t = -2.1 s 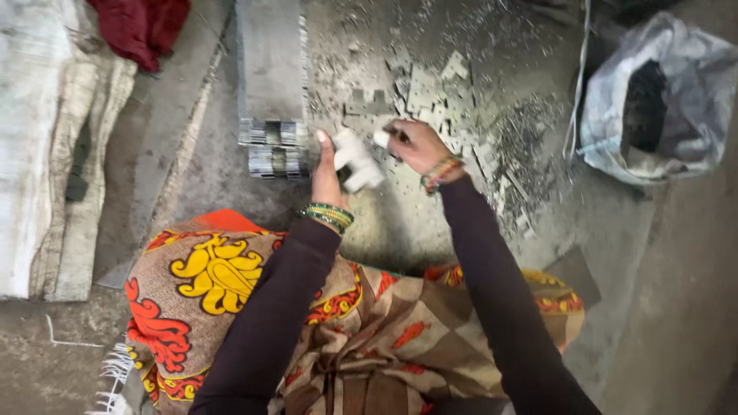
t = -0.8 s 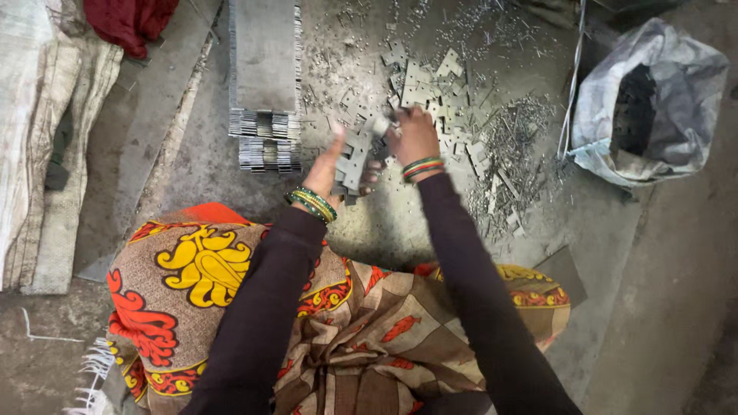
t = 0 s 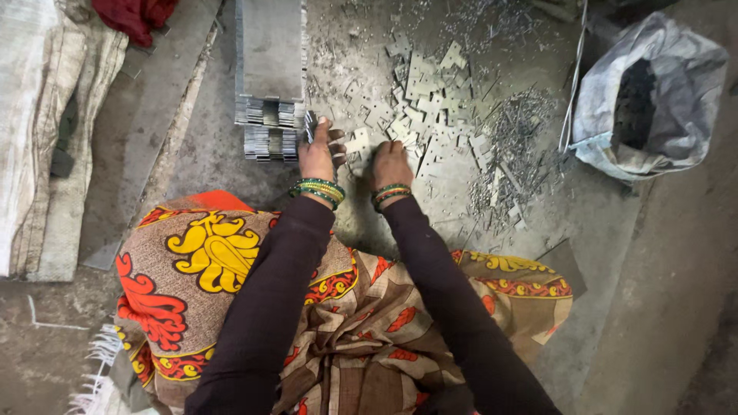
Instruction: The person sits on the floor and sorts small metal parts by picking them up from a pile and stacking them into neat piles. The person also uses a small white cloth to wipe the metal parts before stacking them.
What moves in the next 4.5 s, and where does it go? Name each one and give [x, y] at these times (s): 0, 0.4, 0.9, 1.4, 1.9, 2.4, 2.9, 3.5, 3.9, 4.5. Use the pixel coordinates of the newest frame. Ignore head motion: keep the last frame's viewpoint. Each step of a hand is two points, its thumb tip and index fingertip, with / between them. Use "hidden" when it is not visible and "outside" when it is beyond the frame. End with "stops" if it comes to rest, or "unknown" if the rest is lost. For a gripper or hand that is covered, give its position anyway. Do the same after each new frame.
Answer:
stack of metal hinge plates: [314, 131] [314, 136] [330, 146] [320, 139] [339, 149] [350, 157] [369, 170] [366, 176] [376, 178] [373, 175]
left hand: [321, 122]/[330, 127] [322, 123]/[332, 129] [314, 116]/[342, 128] [326, 120]/[337, 132] [321, 120]/[345, 129] [333, 123]/[364, 135] [358, 138]/[382, 152] [360, 142]/[375, 155] [370, 146]/[388, 157] [365, 148]/[386, 156]
right hand: [374, 165]/[383, 153] [372, 164]/[381, 150] [383, 155]/[387, 131] [394, 158]/[406, 147] [384, 122]/[391, 105] [425, 117]/[438, 99] [421, 176]/[447, 175] [440, 154]/[463, 135] [420, 164]/[429, 133] [432, 199]/[435, 175]

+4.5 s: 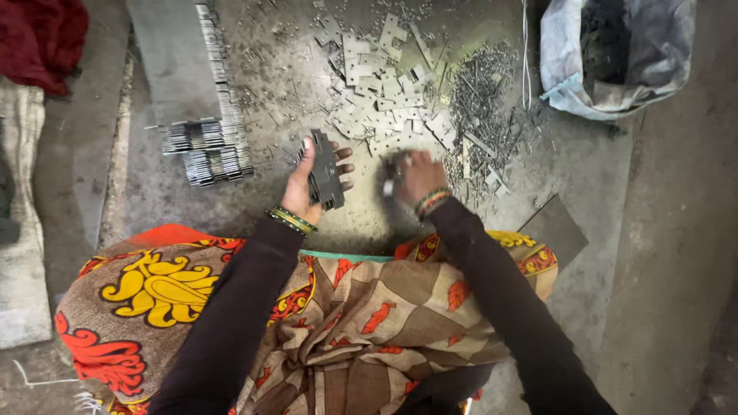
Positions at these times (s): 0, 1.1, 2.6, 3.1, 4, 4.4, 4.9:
stack of metal hinge plates: [324, 171] [327, 175] [327, 171] [325, 172] [292, 160] [304, 166] [314, 168]
notched metal hinge plate: hidden hidden hidden hidden [344, 184] [357, 151] hidden
left hand: [307, 145]/[336, 148] [317, 147]/[341, 153] [311, 147]/[341, 155] [330, 154]/[339, 156] [293, 138]/[297, 139] [298, 140]/[318, 146] [304, 141]/[324, 147]
right hand: [403, 182]/[402, 156] [419, 143]/[418, 121] [422, 155]/[422, 134] [389, 158]/[392, 136] [365, 199]/[366, 171] [369, 167]/[369, 152] [407, 154]/[416, 139]

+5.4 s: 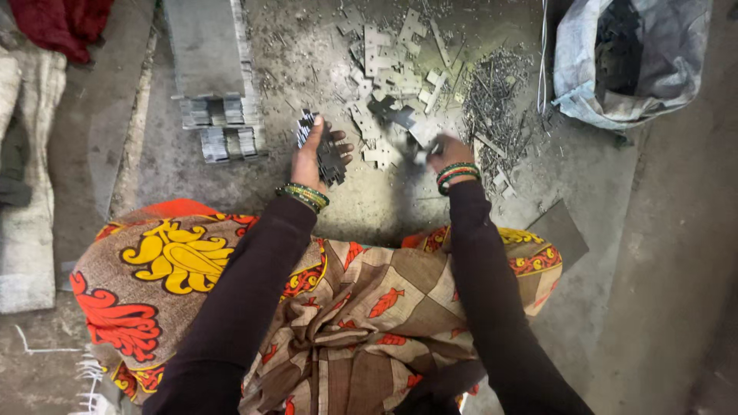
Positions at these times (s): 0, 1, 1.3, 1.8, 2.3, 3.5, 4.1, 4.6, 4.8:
stack of metal hinge plates: [324, 150] [324, 147] [320, 147] [333, 149] [328, 150] [325, 144] [323, 134] [322, 140] [322, 142]
left hand: [315, 120]/[330, 128] [324, 122]/[332, 128] [322, 122]/[325, 126] [334, 131]/[341, 134] [324, 122]/[339, 127] [321, 121]/[333, 121] [318, 117]/[326, 114] [317, 119]/[330, 116] [317, 122]/[330, 119]
right hand: [425, 155]/[431, 140] [373, 138]/[365, 120] [405, 145]/[410, 122] [399, 146]/[419, 120] [386, 141]/[390, 123] [385, 158]/[393, 146] [382, 95]/[373, 57] [400, 157]/[411, 117] [403, 140]/[412, 121]

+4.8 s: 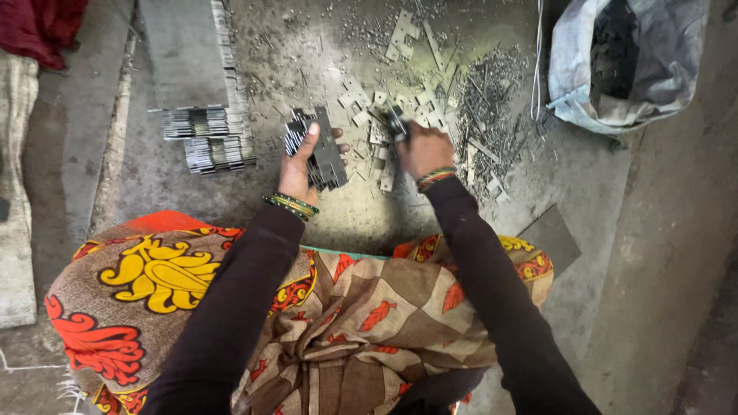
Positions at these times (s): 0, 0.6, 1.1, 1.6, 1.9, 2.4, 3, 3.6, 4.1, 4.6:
stack of metal hinge plates: [318, 148] [329, 154] [329, 150] [321, 146] [325, 142] [331, 151] [321, 144] [326, 143] [313, 134] [306, 125]
notched metal hinge plate: hidden [357, 97] [357, 97] [357, 97] [357, 97] [357, 97] [357, 97] [357, 97] [355, 116] hidden
left hand: [314, 128]/[328, 124] [310, 129]/[335, 128] [319, 136]/[337, 129] [287, 123]/[328, 119] [311, 129]/[328, 116] [316, 135]/[341, 129] [324, 136]/[324, 127] [314, 129]/[330, 120] [313, 126]/[311, 112] [295, 116]/[305, 107]
right hand: [402, 144]/[411, 124] [413, 140]/[428, 114] [409, 137]/[419, 109] [421, 166]/[424, 147] [402, 149]/[421, 127] [422, 140]/[405, 110] [415, 171]/[424, 153] [383, 130]/[383, 106] [387, 125]/[384, 121] [396, 100]/[407, 79]

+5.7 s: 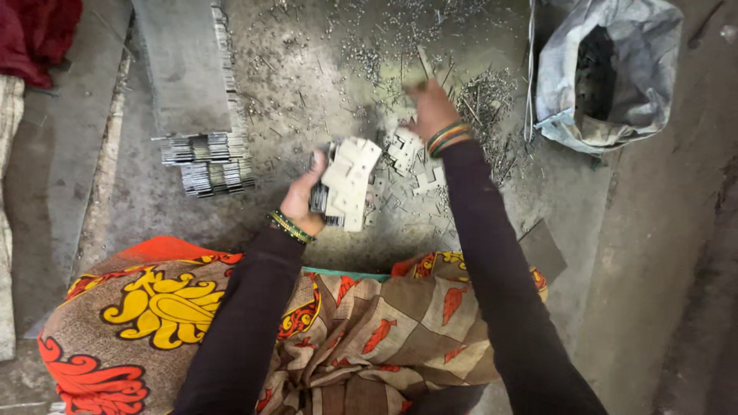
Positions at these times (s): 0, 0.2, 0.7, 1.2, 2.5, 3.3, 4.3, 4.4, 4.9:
stack of metal hinge plates: [347, 182] [350, 185] [341, 178] [334, 169] [351, 183] [307, 177] [276, 176] [276, 171] [274, 166]
flat metal hinge plate: hidden hidden hidden hidden hidden [392, 204] [403, 159] [428, 145] [318, 133]
left hand: [316, 155]/[351, 153] [316, 162]/[357, 158] [323, 164]/[349, 155] [323, 158]/[339, 151] [320, 161]/[356, 158] [264, 174]/[307, 154] [228, 185]/[274, 153] [227, 182]/[274, 151] [226, 177]/[274, 146]
right hand: [397, 121]/[400, 84] [434, 155]/[419, 128] [440, 177]/[436, 165] [419, 146]/[423, 140] [375, 110]/[372, 89] [395, 199]/[390, 191] [405, 158]/[410, 155] [438, 139]/[449, 140] [321, 129]/[330, 128]

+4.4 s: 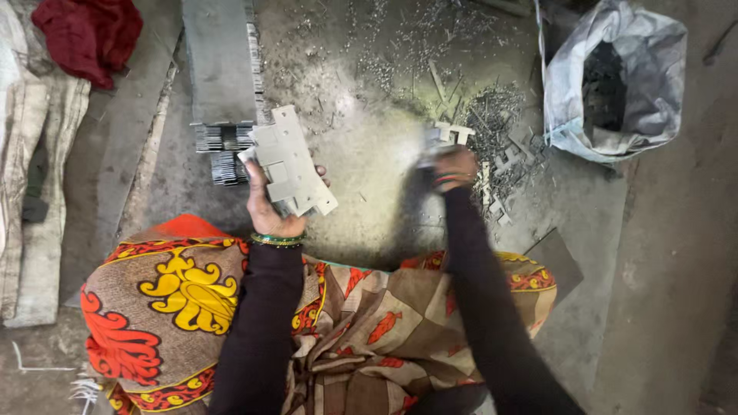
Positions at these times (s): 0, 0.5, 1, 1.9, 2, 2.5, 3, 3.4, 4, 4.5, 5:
stack of metal hinge plates: [288, 163] [286, 158] [302, 155] [286, 153] [290, 154] [296, 163] [303, 165] [300, 172] [303, 173] [296, 169] [315, 154]
flat metal hinge plate: [434, 152] [329, 136] [339, 92] outside outside [474, 139] [337, 5] [460, 11] [462, 58] [498, 82] [483, 170]
left hand: [243, 169]/[287, 145] [243, 165]/[288, 140] [264, 167]/[312, 145] [253, 160]/[301, 141] [257, 159]/[305, 143] [262, 171]/[308, 150] [272, 173]/[319, 156] [260, 177]/[309, 162] [267, 176]/[317, 162] [263, 176]/[313, 158] [276, 161]/[316, 140]
right hand: [444, 147]/[454, 148] [332, 132]/[341, 132] [348, 101]/[354, 99] [324, 1]/[327, 7] outside [472, 99]/[474, 102] [339, 0]/[347, 3] [464, 6]/[473, 9] [469, 50]/[474, 48] [498, 76]/[507, 77] [484, 174]/[483, 172]

